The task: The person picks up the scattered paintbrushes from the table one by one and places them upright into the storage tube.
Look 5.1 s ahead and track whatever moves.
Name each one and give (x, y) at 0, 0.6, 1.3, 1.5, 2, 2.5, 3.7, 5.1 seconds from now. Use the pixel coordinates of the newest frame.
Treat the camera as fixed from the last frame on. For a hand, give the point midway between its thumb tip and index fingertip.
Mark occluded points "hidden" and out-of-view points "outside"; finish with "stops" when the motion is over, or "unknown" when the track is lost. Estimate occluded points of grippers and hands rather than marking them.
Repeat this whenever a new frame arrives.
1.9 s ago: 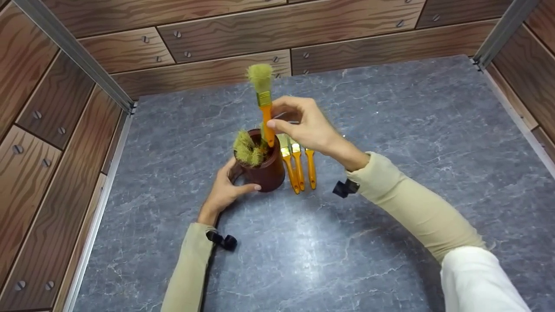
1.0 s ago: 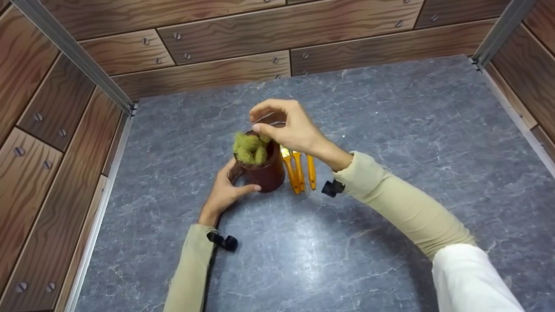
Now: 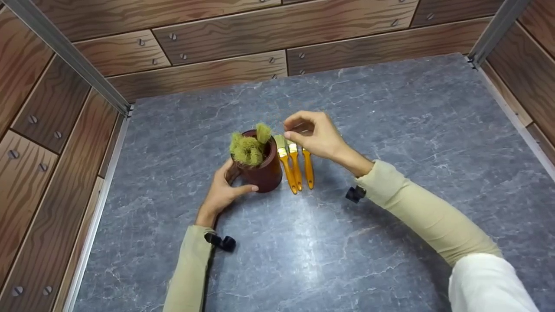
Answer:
orange-handled paintbrush: (308, 159) (308, 159) (306, 159) (307, 159) (307, 157) (300, 143) (269, 119) hidden
right hand: (292, 137) (307, 157) (314, 166) (315, 166) (315, 164) (309, 154) (280, 132) (251, 116)

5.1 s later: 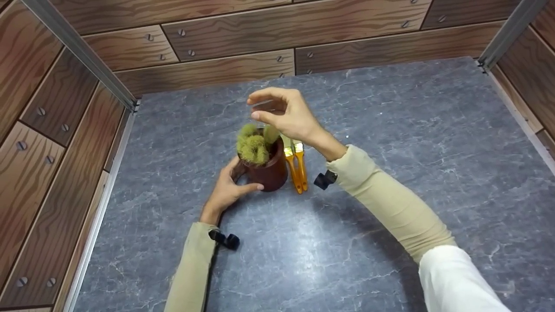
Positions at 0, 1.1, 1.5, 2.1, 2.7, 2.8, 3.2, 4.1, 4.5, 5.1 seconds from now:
orange-handled paintbrush: (300, 159) (300, 159) (300, 159) (299, 161) (302, 160) (302, 160) (303, 159) (297, 137) (283, 125) (266, 123)
right hand: (259, 114) (294, 138) (303, 158) (308, 168) (311, 166) (312, 166) (312, 167) (307, 149) (292, 139) (273, 138)

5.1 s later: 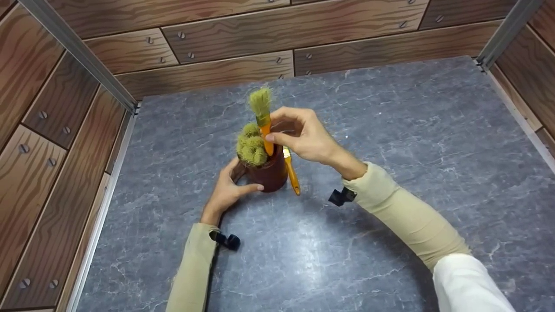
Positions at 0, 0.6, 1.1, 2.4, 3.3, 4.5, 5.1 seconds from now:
orange-handled paintbrush: (290, 165) (290, 165) (290, 165) (289, 164) (294, 162) (296, 115) (275, 112)
right hand: (272, 138) (272, 148) (285, 137) (298, 171) (303, 169) (303, 130) (283, 126)

